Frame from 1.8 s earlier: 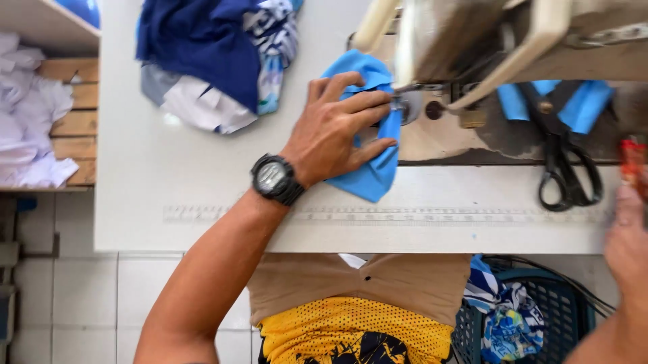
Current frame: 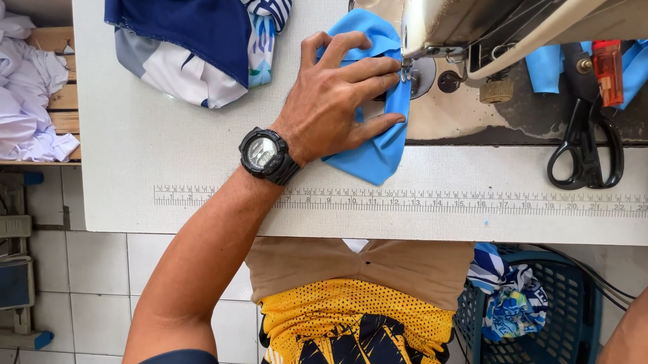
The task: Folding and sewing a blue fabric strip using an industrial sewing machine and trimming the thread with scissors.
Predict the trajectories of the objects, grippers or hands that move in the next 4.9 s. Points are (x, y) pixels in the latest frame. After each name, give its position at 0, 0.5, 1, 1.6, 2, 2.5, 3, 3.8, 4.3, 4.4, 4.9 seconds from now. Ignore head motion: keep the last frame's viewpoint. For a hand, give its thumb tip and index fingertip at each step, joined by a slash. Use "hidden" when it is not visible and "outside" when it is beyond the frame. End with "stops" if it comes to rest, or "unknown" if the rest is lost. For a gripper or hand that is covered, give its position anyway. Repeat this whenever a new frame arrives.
light blue fabric loop: (383, 106) (386, 102) (381, 110) (376, 129) (380, 141) (380, 149) (387, 150) (388, 152) (392, 126) (397, 122) (393, 100)
left hand: (404, 119)/(398, 78) (403, 114)/(401, 71) (393, 115)/(395, 73) (344, 183)/(346, 173) (352, 186)/(359, 161) (374, 240)/(364, 210) (365, 233)/(352, 244) (372, 242)/(356, 254) (355, 144)/(361, 123) (374, 142)/(390, 119) (384, 166)/(395, 134)

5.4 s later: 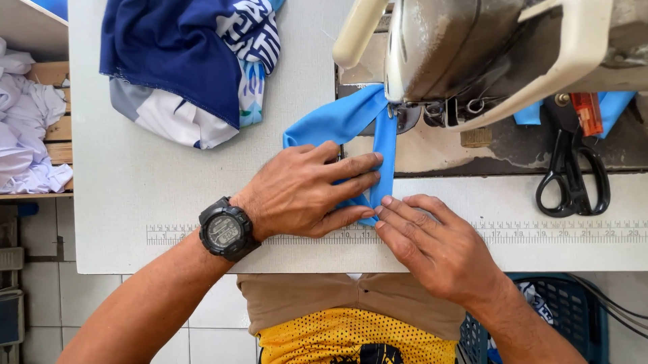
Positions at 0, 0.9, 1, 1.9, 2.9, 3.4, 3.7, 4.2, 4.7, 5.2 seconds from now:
light blue fabric loop: (377, 142) (358, 96) (357, 91) (351, 162) (368, 185) (369, 184) (367, 181) (374, 156) (377, 150) (385, 119)
left hand: (371, 214)/(376, 179) (375, 163)/(379, 127) (376, 158)/(380, 122) (319, 238)/(308, 237) (342, 277)/(332, 288) (334, 276)/(329, 289) (368, 276)/(336, 273) (345, 192)/(374, 184) (344, 197)/(376, 185) (342, 167)/(381, 146)
right hand: (388, 237)/(377, 223) (399, 164)/(377, 161) (401, 159)/(379, 156) (389, 161)/(379, 147) (369, 249)/(371, 240) (370, 254)/(370, 244) (373, 258)/(375, 251) (385, 254)/(372, 238) (392, 249)/(378, 235) (402, 196)/(384, 189)

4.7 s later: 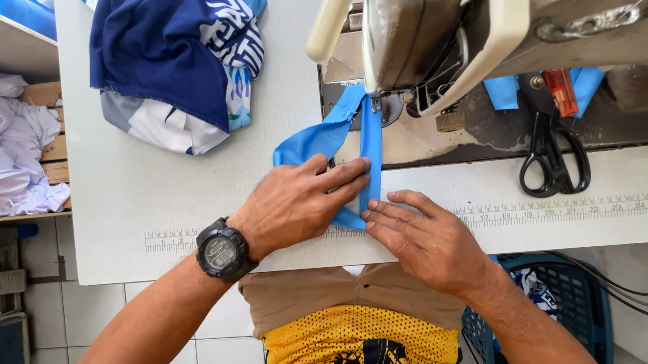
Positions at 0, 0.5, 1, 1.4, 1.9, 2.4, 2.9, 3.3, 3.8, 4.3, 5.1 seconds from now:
light blue fabric loop: (362, 145) (367, 115) (350, 77) (308, 127) (341, 174) (342, 194) (340, 195) (339, 199) (351, 162) (361, 152) (364, 148)
left hand: (335, 192)/(364, 178) (331, 164)/(366, 141) (336, 116)/(346, 99) (271, 191)/(262, 196) (318, 254)/(318, 266) (341, 292)/(337, 299) (322, 285)/(321, 287) (335, 288)/(327, 311) (373, 246)/(357, 210) (365, 219)/(364, 185) (371, 221)/(365, 187)
right hand: (382, 238)/(368, 226) (388, 186)/(371, 181) (374, 136)/(368, 131) (369, 137)/(365, 130) (372, 215)/(377, 210) (367, 225)/(347, 209) (360, 220)/(353, 213) (363, 244)/(349, 228) (365, 244)/(364, 241) (370, 242)/(363, 236) (377, 238)/(370, 233)

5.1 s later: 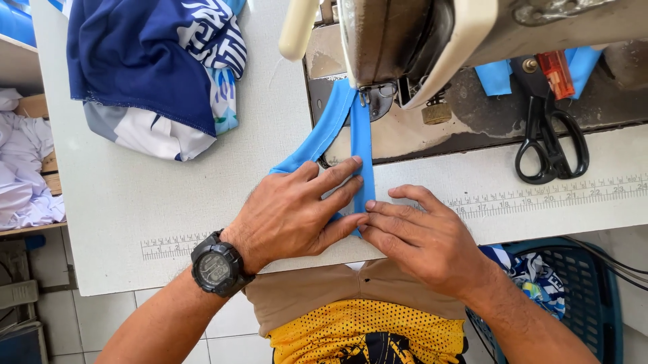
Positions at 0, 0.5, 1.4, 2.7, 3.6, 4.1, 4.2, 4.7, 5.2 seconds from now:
light blue fabric loop: (352, 144) (353, 118) (302, 116) (329, 206) (308, 221) (345, 143) (349, 146) (351, 140) (353, 125)
left hand: (364, 217)/(356, 184) (362, 177)/(356, 148) (264, 190)/(251, 167) (274, 332)/(272, 328) (272, 349)/(252, 332) (356, 210)/(356, 170) (359, 206)/(355, 170) (364, 206)/(362, 171) (364, 189)/(360, 153)
right hand: (370, 235)/(363, 229) (370, 190)/(364, 195) (351, 135)/(350, 134) (357, 142)/(353, 140) (333, 230)/(324, 225) (364, 242)/(353, 234) (368, 239)/(357, 233) (379, 227)/(368, 227) (377, 210)/(368, 209)

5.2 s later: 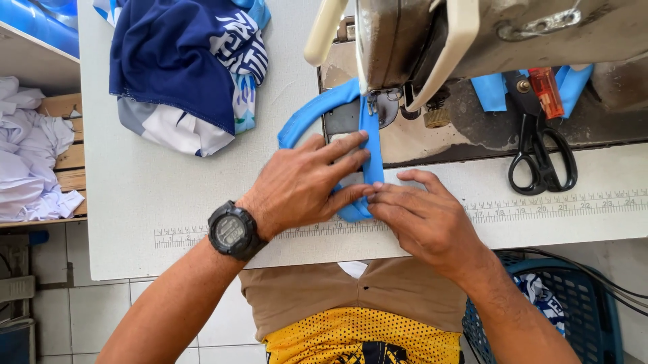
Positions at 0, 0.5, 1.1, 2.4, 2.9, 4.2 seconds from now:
light blue fabric loop: (360, 129) (350, 91) (325, 164) (355, 161) (358, 141) (344, 168)
left hand: (368, 188)/(365, 156) (361, 138)/(361, 107) (287, 233)/(282, 235) (358, 219)/(361, 194) (363, 195)/(362, 170) (334, 257)/(328, 270)
right hand: (379, 209)/(371, 208) (370, 152)/(362, 159) (359, 153)/(354, 150) (372, 257)/(354, 250) (374, 220)/(361, 218) (356, 219)/(344, 207)

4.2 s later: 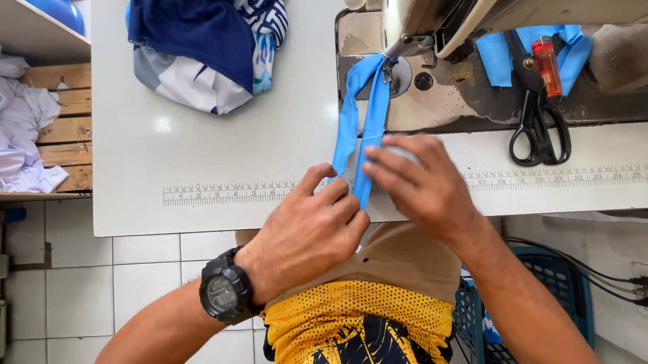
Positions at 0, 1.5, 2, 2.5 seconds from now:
light blue fabric loop: (367, 126) (369, 91) (353, 78) (347, 73)
left hand: (353, 211)/(346, 224) (378, 140)/(385, 120) (380, 115)/(383, 104) (380, 102)/(413, 85)
right hand: (375, 177)/(365, 164) (389, 162)/(379, 157) (384, 148)/(377, 144) (387, 148)/(379, 145)

